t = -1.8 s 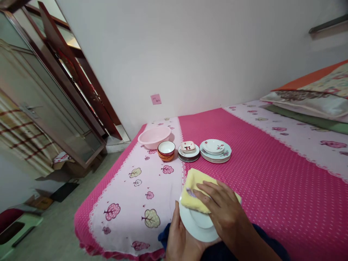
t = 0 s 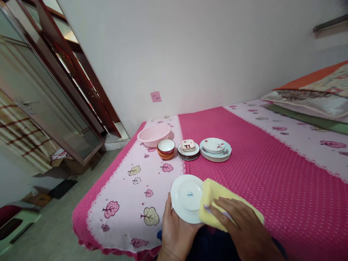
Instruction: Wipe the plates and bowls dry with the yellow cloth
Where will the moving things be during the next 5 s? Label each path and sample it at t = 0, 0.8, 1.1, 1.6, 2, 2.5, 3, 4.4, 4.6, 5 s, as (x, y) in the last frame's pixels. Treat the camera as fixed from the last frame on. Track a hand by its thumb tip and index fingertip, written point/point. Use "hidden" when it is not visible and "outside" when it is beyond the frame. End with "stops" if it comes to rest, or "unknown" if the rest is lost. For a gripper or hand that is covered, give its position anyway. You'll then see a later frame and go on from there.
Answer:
yellow cloth: (226, 205) (195, 199) (208, 183) (221, 215) (204, 213) (204, 184) (228, 217) (208, 204) (218, 198) (213, 224)
small white plate with red flowers: (189, 199) (192, 205) (194, 208) (186, 199) (190, 201) (195, 209) (200, 208) (200, 232) (198, 223) (185, 206)
right hand: (230, 221)/(210, 208) (184, 216)/(177, 206) (208, 192)/(194, 182) (216, 232)/(198, 216) (188, 234)/(181, 223) (200, 196)/(189, 184) (222, 196)/(216, 193) (200, 218)/(188, 205) (209, 209)/(196, 199) (198, 236)/(190, 231)

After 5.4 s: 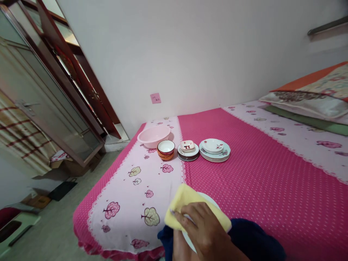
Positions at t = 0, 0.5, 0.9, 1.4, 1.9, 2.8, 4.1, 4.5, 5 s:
yellow cloth: (195, 207) (220, 205) (212, 175) (216, 181) stops
small white plate with red flowers: (201, 221) (192, 216) (189, 214) (186, 210) (199, 193) (220, 166) (215, 145) (214, 146) (212, 145)
left hand: (187, 214)/(188, 213) (173, 199)/(190, 194) (168, 197)/(185, 194) (171, 194)/(188, 194) unknown
right hand: (183, 224)/(173, 213) (218, 188)/(216, 187) (209, 180)/(210, 171) (201, 202)/(202, 214) (214, 190)/(213, 201) (231, 170)/(228, 174) (220, 145)/(220, 146) (219, 145)/(219, 147) (212, 155)/(213, 156)

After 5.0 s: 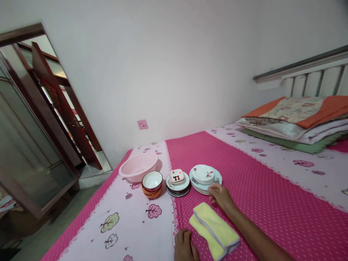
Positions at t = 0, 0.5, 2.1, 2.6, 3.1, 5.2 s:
left hand: (188, 243)/(191, 232) (189, 240)/(192, 232) (203, 260)/(194, 234) (148, 191)/(140, 193) unknown
right hand: (206, 188)/(207, 189) (197, 227)/(201, 230) (198, 228)/(195, 224) (194, 217)/(193, 221) stops

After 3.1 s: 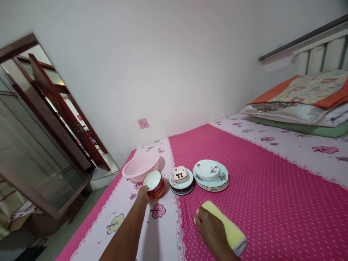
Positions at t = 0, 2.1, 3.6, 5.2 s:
red floral bowl with white inside: hidden hidden (166, 195) (206, 215)
right hand: (199, 216)/(198, 220) (199, 215)/(199, 220) (199, 215)/(199, 220) (218, 192)/(207, 192)

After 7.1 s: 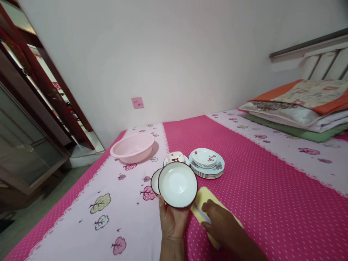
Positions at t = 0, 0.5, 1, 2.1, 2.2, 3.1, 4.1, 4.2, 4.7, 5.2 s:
yellow cloth: (213, 212) (215, 209) (229, 190) (210, 192) (210, 201) (220, 202) (220, 210) (214, 207) (213, 205) (205, 217)
red floral bowl with white inside: (178, 185) (181, 185) (185, 185) (205, 189) (205, 187) (201, 187) (199, 190) (196, 190) (198, 187) (194, 190)
left hand: (160, 191)/(166, 180) (162, 192)/(168, 179) (167, 191)/(171, 178) (199, 199)/(192, 177) (202, 202)/(192, 176) (196, 195)/(188, 173) (188, 192)/(191, 181) (184, 191)/(193, 185) (189, 189)/(198, 183) (181, 189)/(194, 185)
right hand: (208, 219)/(202, 210) (207, 210)/(198, 199) (234, 188)/(231, 183) (214, 197)/(205, 187) (211, 199)/(202, 189) (203, 203)/(201, 192) (201, 204)/(198, 188) (198, 210)/(195, 193) (202, 206)/(197, 196) (201, 216)/(192, 208)

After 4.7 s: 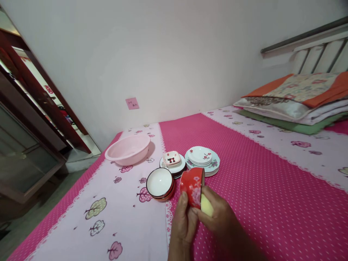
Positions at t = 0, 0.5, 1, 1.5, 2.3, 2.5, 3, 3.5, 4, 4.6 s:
yellow cloth: (206, 205) (198, 217) (215, 215) (201, 211) (198, 214) (211, 215) (198, 214) (215, 216) (197, 214) (209, 216)
red floral bowl with white inside: (192, 187) (188, 190) (195, 190) (190, 187) (187, 189) (194, 191) (188, 191) (196, 193) (195, 192) (193, 191)
left hand: (183, 190)/(192, 183) (176, 190)/(189, 185) (183, 194)/(190, 186) (180, 188)/(193, 182) (176, 187)/(189, 182) (180, 189)/(190, 183) (173, 187)/(190, 183) (183, 192)/(189, 184) unknown
right hand: (196, 206)/(192, 196) (196, 216)/(186, 208) (198, 209)/(193, 192) (196, 209)/(188, 200) (192, 209)/(184, 202) (196, 205)/(193, 191) (191, 214)/(184, 201) (201, 205)/(196, 189) (193, 211)/(185, 206) (195, 210)/(189, 192)

